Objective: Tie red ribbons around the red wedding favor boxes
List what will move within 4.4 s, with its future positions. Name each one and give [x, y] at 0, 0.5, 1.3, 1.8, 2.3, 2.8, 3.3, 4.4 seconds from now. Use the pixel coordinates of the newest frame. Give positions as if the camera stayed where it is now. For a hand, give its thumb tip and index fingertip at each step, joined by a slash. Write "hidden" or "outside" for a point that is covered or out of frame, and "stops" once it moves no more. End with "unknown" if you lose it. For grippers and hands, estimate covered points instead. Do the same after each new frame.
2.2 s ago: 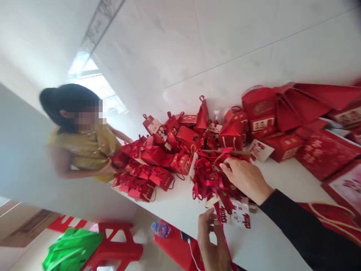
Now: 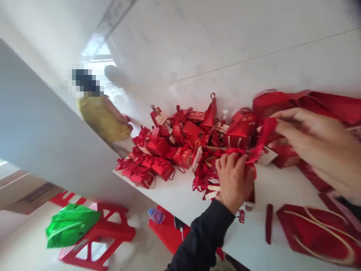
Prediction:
small red favor box with gold cord handles: [316, 235] [316, 235] [316, 235] [316, 235] [316, 235] [316, 235] [316, 235] [310, 225]
long red satin ribbon: [264, 137] [290, 178] [343, 262] [324, 254] outside outside outside hidden
left hand: [246, 167]/[244, 157] [234, 165]/[236, 164] [315, 252]/outside [314, 243]/[323, 266] [277, 195]/[277, 196] [267, 199]/[275, 201] [243, 179]/[245, 186] [276, 209]/[293, 220]

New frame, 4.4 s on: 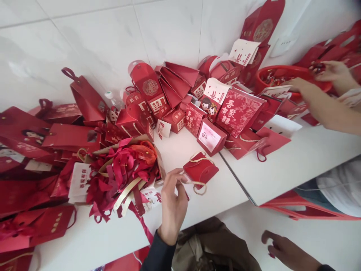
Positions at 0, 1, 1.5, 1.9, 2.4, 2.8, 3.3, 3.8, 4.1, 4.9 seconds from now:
small red favor box with gold cord handles: [200, 170] [206, 176] [204, 176] [202, 176] [202, 176] [202, 176] [204, 176] [205, 177] [204, 174] [202, 176]
long red satin ribbon: hidden hidden hidden [211, 204] [215, 205] [218, 195] [225, 176] [215, 173] [211, 171] [193, 173]
left hand: [178, 182]/[188, 183] [215, 198]/[204, 176] unknown

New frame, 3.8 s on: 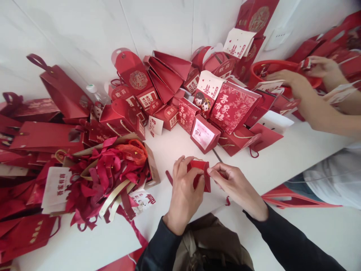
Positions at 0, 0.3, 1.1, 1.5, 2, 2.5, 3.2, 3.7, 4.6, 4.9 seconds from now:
small red favor box with gold cord handles: [199, 175] [197, 174] [195, 175] [196, 175] [195, 175] [196, 176] [200, 187] [201, 187] [205, 188] [204, 185]
long red satin ribbon: [208, 173] [204, 171] [186, 173] [184, 177] [176, 173] [190, 171] [191, 172] [194, 171] [194, 172] [199, 172]
left hand: [199, 175]/[205, 174] [194, 172]/[199, 172] [188, 178]/[184, 168] [179, 168]/[181, 171] [145, 168]/[145, 174] [181, 164]/[186, 165] [197, 164]/[199, 187] [203, 170]/[202, 182] [199, 173]/[207, 168] [198, 171]/[199, 171]
right hand: [206, 168]/[212, 179] [206, 170]/[201, 164] [193, 170]/[191, 175] [192, 175]/[190, 162] [212, 189]/[211, 173] [220, 179]/[220, 181] [197, 167]/[190, 156] [207, 168]/[204, 167] [206, 169]/[200, 170] [206, 166]/[207, 173]

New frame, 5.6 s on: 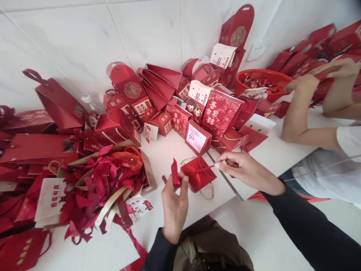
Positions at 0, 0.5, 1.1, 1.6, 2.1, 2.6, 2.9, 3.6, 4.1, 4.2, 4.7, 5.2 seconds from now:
small red favor box with gold cord handles: [199, 174] [201, 177] [201, 176] [201, 176] [200, 177] [203, 177] [202, 179] [206, 180] [205, 180] [205, 180] [205, 180] [202, 179]
long red satin ribbon: [196, 172] [200, 174] [201, 173] [203, 172] [199, 180] [205, 182] [206, 180] [202, 174] [200, 170] stops
left hand: [187, 176]/[187, 181] [184, 176]/[185, 172] [188, 164]/[182, 161] [190, 166]/[190, 164] [191, 172]/[192, 161] [192, 168]/[194, 177] [192, 166]/[194, 175] [202, 170]/[207, 171] [201, 169]/[201, 169] [200, 169]/[200, 169] [200, 171]/[198, 159] [198, 168]/[203, 168]
right hand: [214, 163]/[217, 168] [220, 165]/[217, 166] [216, 168]/[212, 167] [207, 171]/[202, 169] [199, 169]/[197, 172] [202, 169]/[198, 169] [209, 171]/[201, 173] [205, 171]/[197, 167] [203, 169]/[202, 169] [203, 169]/[202, 169] [201, 168]/[199, 172] [205, 173]/[202, 174]

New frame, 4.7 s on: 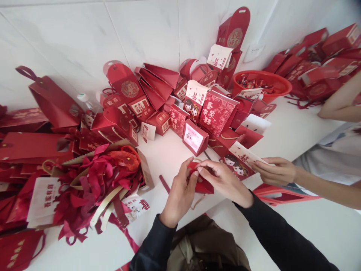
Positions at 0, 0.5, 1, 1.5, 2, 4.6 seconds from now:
small red favor box with gold cord handles: [202, 179] [199, 178] [199, 177] [201, 178] [200, 175] outside
long red satin ribbon: [196, 170] [196, 170] [196, 170] [197, 171] [199, 170] outside
left hand: [197, 170]/[195, 158] [194, 166]/[199, 167] [199, 175]/[199, 166] [191, 173]/[198, 169] [189, 177]/[194, 171] unknown
right hand: [198, 167]/[196, 171] [201, 172]/[198, 173] [203, 173]/[196, 164] [203, 167]/[196, 163] [206, 167]/[204, 171] unknown

